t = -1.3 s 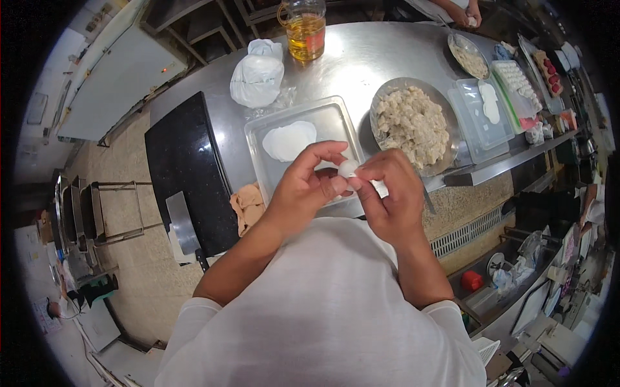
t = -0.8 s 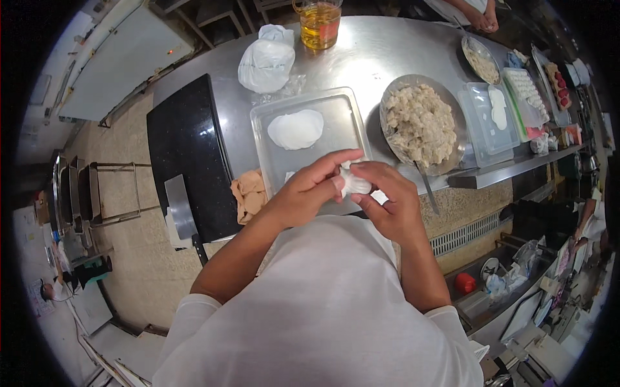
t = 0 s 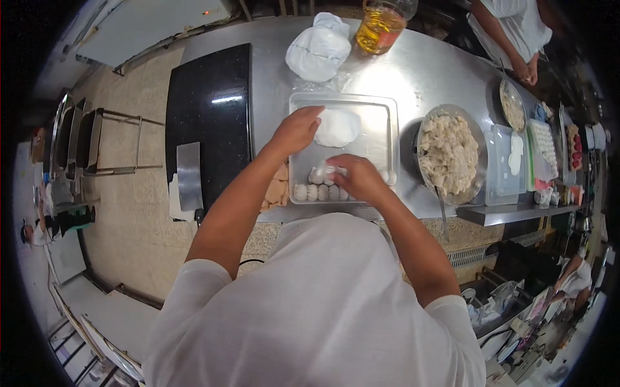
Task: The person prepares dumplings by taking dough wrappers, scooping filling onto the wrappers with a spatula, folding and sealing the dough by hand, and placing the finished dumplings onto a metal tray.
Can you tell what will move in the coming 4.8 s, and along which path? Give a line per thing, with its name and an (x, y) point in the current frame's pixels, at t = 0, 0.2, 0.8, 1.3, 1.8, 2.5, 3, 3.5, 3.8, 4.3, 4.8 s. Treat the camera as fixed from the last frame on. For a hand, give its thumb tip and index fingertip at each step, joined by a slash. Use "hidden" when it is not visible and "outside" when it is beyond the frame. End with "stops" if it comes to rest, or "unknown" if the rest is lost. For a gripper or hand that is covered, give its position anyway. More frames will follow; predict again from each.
folded white dumpling: (323, 173) (304, 177) stops
stack of white dough wrappers: (337, 128) (337, 128) (337, 128) (339, 129) (365, 186) (344, 121) stops
single round dough wrapper: hidden hidden hidden hidden hidden (455, 174) (378, 171) (390, 178) (392, 152) (391, 167) (398, 177)
metal filling spatula: (443, 213) (443, 213) (443, 213) (443, 213) (443, 213) (441, 202) (440, 196) (437, 188) (440, 183) (446, 196) (426, 197)
left hand: (317, 120)/(321, 108) (318, 124)/(323, 111) (323, 129)/(326, 113) (330, 131)/(328, 117) (361, 181)/(369, 171) (344, 120)/(337, 108) (376, 154)/(388, 152) (378, 179)/(387, 175) (393, 157)/(396, 146) (395, 158)/(394, 167) (398, 151)/(407, 165)
right hand: (333, 177)/(331, 161) (308, 182)/(303, 171) (320, 186)/(308, 173) (371, 182)/(373, 174) (368, 186)/(383, 188) (443, 178)/(453, 171) (441, 218)/(442, 213) (453, 211)/(449, 199) (454, 209)/(450, 197) (458, 222)/(456, 212) (435, 227)/(435, 214)

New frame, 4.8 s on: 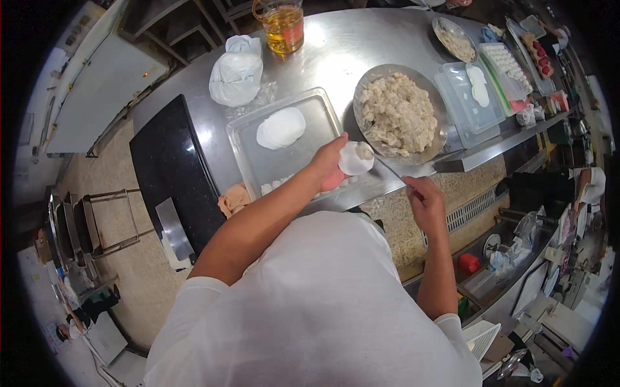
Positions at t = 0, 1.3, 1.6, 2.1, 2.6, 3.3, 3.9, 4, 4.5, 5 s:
single round dough wrapper: (356, 158) (345, 158) (344, 158) (342, 158) (347, 159) (349, 161) (333, 157) (333, 154) (328, 151) (306, 207)
metal filling spatula: (387, 167) (402, 162) (401, 159) (415, 167) (404, 163) (378, 167) (411, 155) (417, 169) (422, 192) (422, 192)
left hand: (345, 133)/(361, 143) (332, 135)/(351, 143) (330, 135)/(349, 143) (333, 136)/(353, 148) (333, 134)/(353, 145) (336, 133)/(358, 146) (317, 132)/(345, 143) (314, 130)/(343, 140) (284, 138)/(335, 134) (336, 240)/(323, 176)
right hand: (411, 193)/(405, 180) (422, 179)/(415, 168) (423, 177)/(416, 168) (437, 186)/(432, 177) (430, 181)/(423, 173) (413, 193)/(406, 182) (443, 186)/(436, 175) (440, 186)/(435, 176) (352, 166)/(359, 161) (335, 224)/(350, 192)

